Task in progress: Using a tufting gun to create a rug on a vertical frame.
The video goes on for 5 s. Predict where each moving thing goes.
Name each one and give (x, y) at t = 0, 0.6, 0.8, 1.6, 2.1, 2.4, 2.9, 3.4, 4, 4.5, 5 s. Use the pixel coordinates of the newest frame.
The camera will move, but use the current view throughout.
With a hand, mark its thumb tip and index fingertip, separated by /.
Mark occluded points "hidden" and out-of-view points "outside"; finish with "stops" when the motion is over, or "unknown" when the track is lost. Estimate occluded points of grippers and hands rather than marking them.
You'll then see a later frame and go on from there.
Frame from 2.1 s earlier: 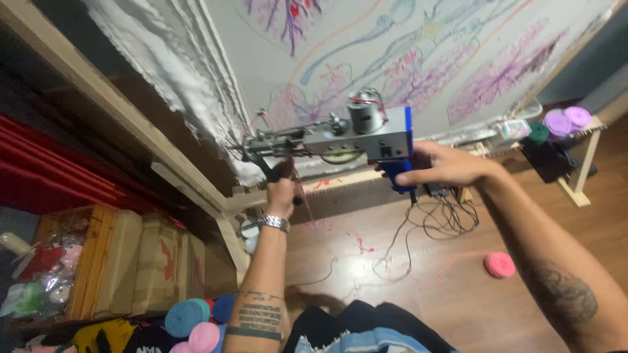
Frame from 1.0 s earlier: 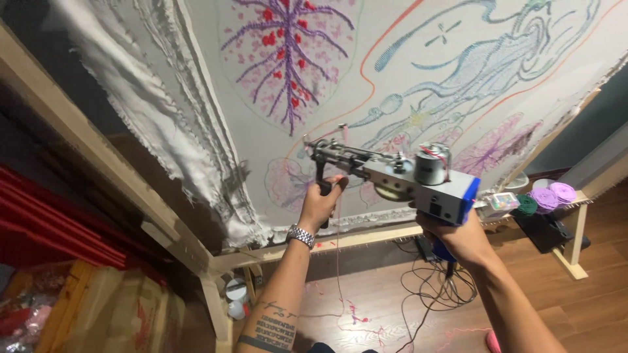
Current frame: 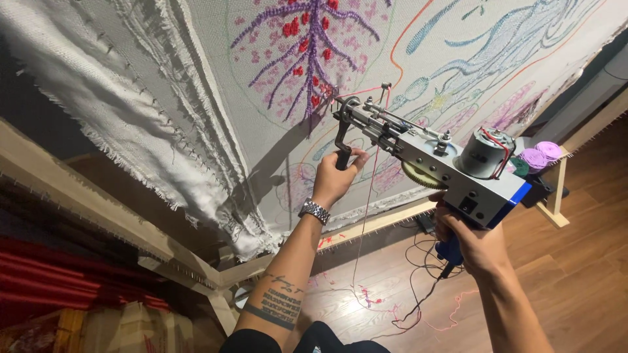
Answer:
silver and blue tufting gun: (439, 168) (426, 162) (406, 155) (371, 151) (378, 151) (414, 149) (452, 160) (472, 156) (465, 164) (454, 170) (456, 171)
left hand: (366, 159)/(363, 155) (360, 151)/(355, 149) (349, 140)/(341, 148) (322, 127)/(321, 140) (324, 123)/(324, 135) (353, 144)/(350, 131) (381, 153)/(391, 152) (392, 150)/(399, 151) (378, 176)/(387, 180) (380, 167)/(385, 170) (378, 167)/(387, 167)
right hand: (437, 212)/(436, 205) (421, 203)/(426, 203) (403, 198)/(410, 206) (373, 193)/(372, 201) (380, 202)/(384, 207) (428, 210)/(432, 193) (473, 222)/(476, 209) (489, 223)/(487, 203) (485, 223)/(476, 209) (470, 231)/(456, 212) (472, 230)/(455, 205)

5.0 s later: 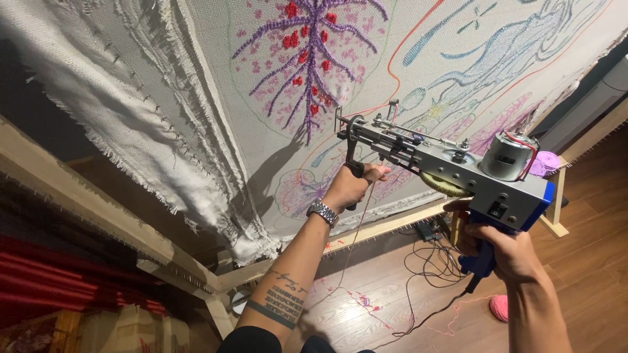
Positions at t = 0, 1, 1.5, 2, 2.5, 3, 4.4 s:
silver and blue tufting gun: (455, 175) (437, 162) (398, 152) (389, 149) (415, 151) (457, 165) (471, 173)
left hand: (380, 171)/(388, 171) (375, 160)/(376, 158) (353, 144)/(347, 137) (346, 138)/(343, 133) (366, 144)/(359, 137) (390, 151)/(394, 157) (354, 144)/(352, 143)
right hand: (472, 232)/(455, 208) (445, 217)/(434, 198) (400, 202)/(399, 201) (385, 199)/(392, 199) (416, 202)/(425, 198) (469, 225)/(467, 210) (480, 230)/(478, 216)

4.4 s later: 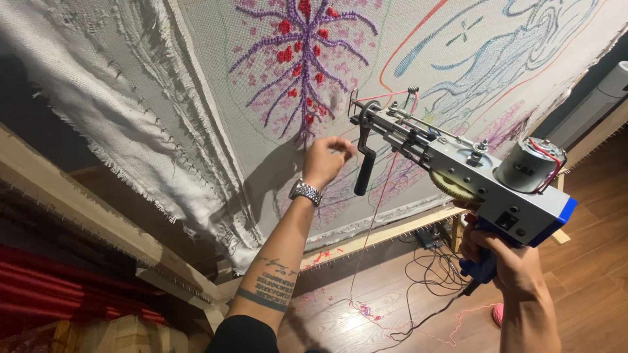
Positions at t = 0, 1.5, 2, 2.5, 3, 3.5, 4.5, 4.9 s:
silver and blue tufting gun: (466, 181) (464, 188) (455, 178) (441, 170) (409, 157) (404, 153) (474, 171) (457, 174)
left hand: (351, 153)/(349, 152) (391, 179)/(394, 181) (388, 175)/(387, 179) (386, 166)/(387, 165) (369, 146)/(359, 144) (364, 141)/(356, 138) (404, 158)/(402, 157) (400, 173)/(400, 171)
right hand: (475, 238)/(473, 225) (481, 245)/(474, 232) (468, 236)/(456, 213) (454, 228)/(442, 200) (405, 207)/(413, 224) (403, 200)/(408, 212) (492, 232)/(483, 214) (473, 235)/(468, 212)

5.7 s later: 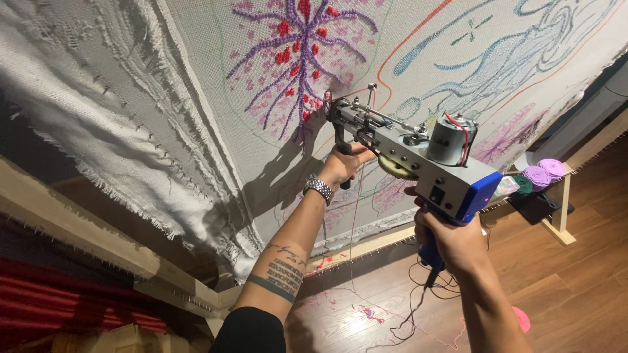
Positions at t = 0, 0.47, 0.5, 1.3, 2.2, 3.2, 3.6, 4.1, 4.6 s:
silver and blue tufting gun: (412, 162) (402, 158) (401, 158) (426, 160) (472, 168) (476, 168) (478, 168) (460, 170) (453, 170)
left hand: (376, 154)/(369, 151) (361, 145)/(358, 143) (361, 145)/(357, 143) (376, 155)/(376, 155) (352, 140)/(338, 140) (328, 144)/(324, 148) (311, 113)/(308, 110) (305, 105)/(301, 105) (320, 135)/(319, 135)
right hand: (416, 213)/(421, 222) (400, 209)/(401, 222) (398, 208)/(400, 224) (434, 221)/(424, 192) (494, 234)/(491, 223) (499, 228)/(497, 219) (499, 230)/(502, 225) (482, 227)/(473, 215) (473, 227)/(465, 215)

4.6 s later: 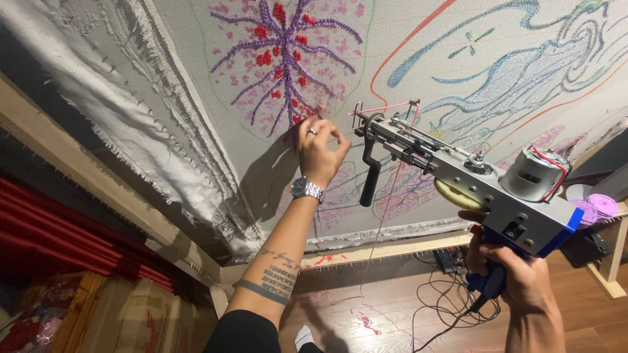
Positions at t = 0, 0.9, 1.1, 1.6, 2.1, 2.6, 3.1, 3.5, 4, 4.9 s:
silver and blue tufting gun: (471, 186) (472, 187) (467, 185) (466, 189) (461, 187) (461, 188) (454, 185) (444, 177) (410, 168) (418, 166)
left hand: (340, 136)/(338, 136) (336, 127)/(338, 116) (377, 179)/(379, 159) (391, 183)/(395, 183) (389, 185)/(390, 186) (387, 188)/(388, 189) (392, 183)/(390, 176) (389, 178)/(387, 170) (364, 143)/(371, 148) (366, 155)/(375, 143)
right hand: (484, 251)/(478, 237) (492, 254)/(481, 239) (487, 251)/(473, 233) (488, 255)/(478, 238) (480, 252)/(468, 236) (481, 252)/(476, 247) (473, 250)/(455, 217) (454, 239)/(443, 212) (399, 219)/(399, 224) (425, 227)/(431, 210)

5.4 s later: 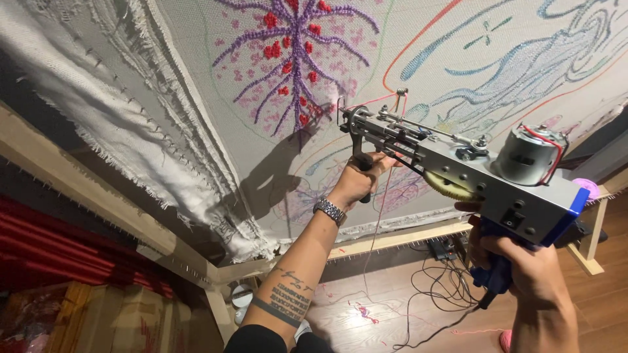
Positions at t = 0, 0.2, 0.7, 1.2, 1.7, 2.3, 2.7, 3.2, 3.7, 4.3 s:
silver and blue tufting gun: (466, 176) (480, 178) (493, 180) (506, 177) (488, 181) (460, 179) (464, 176) (468, 179) (468, 180) (455, 172)
left hand: (390, 161)/(398, 166) (398, 160)/(406, 167) (406, 160)/(407, 161) (336, 101)/(346, 101) (369, 174)/(391, 152) (388, 168)/(393, 170) (389, 167)/(392, 163) (394, 166)/(400, 167) (397, 168)/(401, 177) (391, 170)/(390, 175)
right hand: (490, 242)/(486, 225) (501, 249)/(495, 225) (517, 252)/(511, 238) (523, 254)/(504, 210) (517, 253)/(509, 237) (488, 248)/(466, 220) (493, 247)/(472, 218) (499, 249)/(473, 211) (497, 250)/(471, 211) (483, 245)/(459, 208)

